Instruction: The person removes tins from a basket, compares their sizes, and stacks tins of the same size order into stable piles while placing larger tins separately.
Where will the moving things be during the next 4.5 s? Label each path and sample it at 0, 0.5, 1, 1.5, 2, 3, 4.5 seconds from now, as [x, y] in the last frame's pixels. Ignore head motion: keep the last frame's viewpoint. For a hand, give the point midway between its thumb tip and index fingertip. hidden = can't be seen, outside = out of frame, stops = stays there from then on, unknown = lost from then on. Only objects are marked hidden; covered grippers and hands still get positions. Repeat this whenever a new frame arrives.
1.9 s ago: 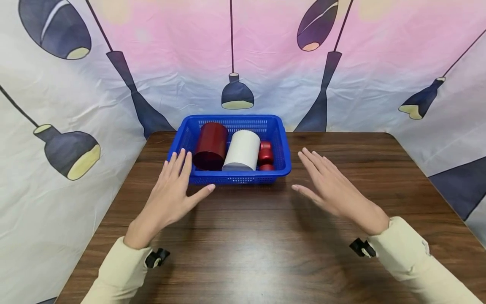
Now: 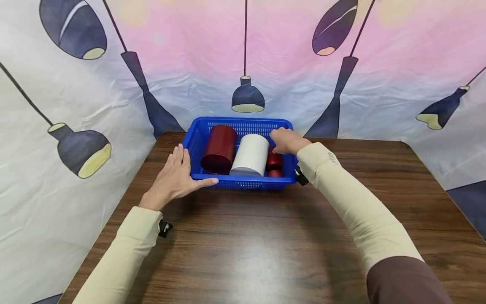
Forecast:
small red round tin: hidden hidden hidden hidden [270, 150] [271, 152] [301, 126]
right hand: [267, 148] [270, 149] [268, 148] [265, 150] [265, 152] [268, 153] [295, 132]

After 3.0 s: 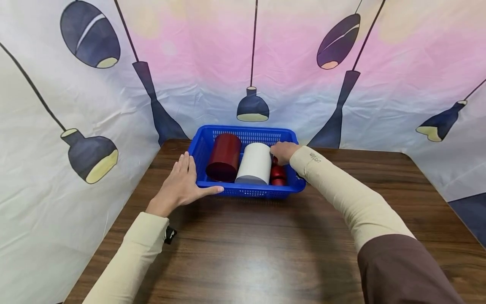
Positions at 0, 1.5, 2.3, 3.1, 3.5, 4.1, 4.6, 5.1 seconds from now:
small red round tin: [276, 160] [306, 134] [322, 159] [321, 173] [322, 177] stops
right hand: [272, 161] [300, 141] [316, 161] [317, 174] [317, 178] [321, 178] [321, 159] [292, 156]

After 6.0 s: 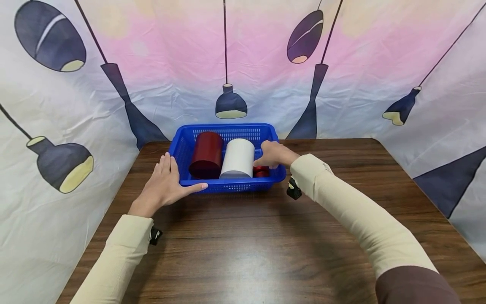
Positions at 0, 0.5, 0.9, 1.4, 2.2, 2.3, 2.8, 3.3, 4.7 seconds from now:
small red round tin: [260, 167] [260, 168] [258, 168] [255, 168] [256, 164] [257, 162] [262, 152] [277, 141] [303, 159]
right hand: [253, 163] [251, 163] [248, 165] [245, 169] [248, 163] [248, 161] [254, 151] [269, 139] [298, 161]

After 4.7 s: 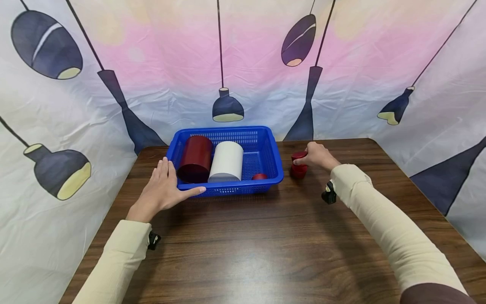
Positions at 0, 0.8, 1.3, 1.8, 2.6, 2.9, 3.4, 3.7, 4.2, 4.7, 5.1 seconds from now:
right hand: [295, 162] [296, 163] [297, 165] [292, 152] [263, 158] [257, 163] [251, 169] [250, 172] [247, 174] stops

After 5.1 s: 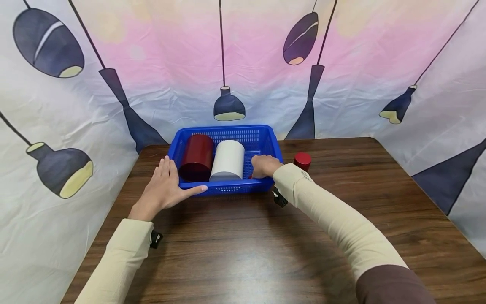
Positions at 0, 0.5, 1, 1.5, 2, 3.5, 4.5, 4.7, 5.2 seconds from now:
small red round tin: [254, 177] [255, 174] [260, 165] [269, 150] [286, 144] [305, 152] stops
right hand: [247, 174] [247, 172] [252, 163] [264, 151] [279, 146] [301, 151] [294, 144] [276, 147] [243, 152]

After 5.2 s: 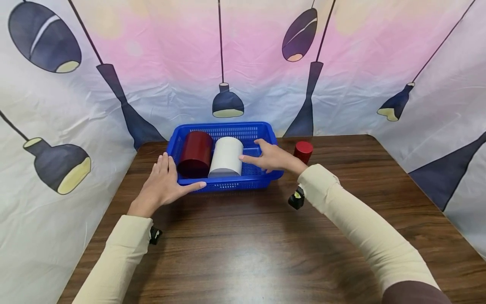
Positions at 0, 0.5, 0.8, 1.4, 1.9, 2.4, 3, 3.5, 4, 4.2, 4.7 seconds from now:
large white cylindrical tin: [226, 157] [226, 157] [226, 157] [225, 157] [226, 157] [227, 157] [232, 151] [245, 137] [262, 142] [271, 149] [301, 171]
right hand: [242, 149] [227, 150] [220, 151] [219, 152] [219, 151] [219, 150] [224, 142] [238, 126] [258, 131] [266, 138] [303, 161]

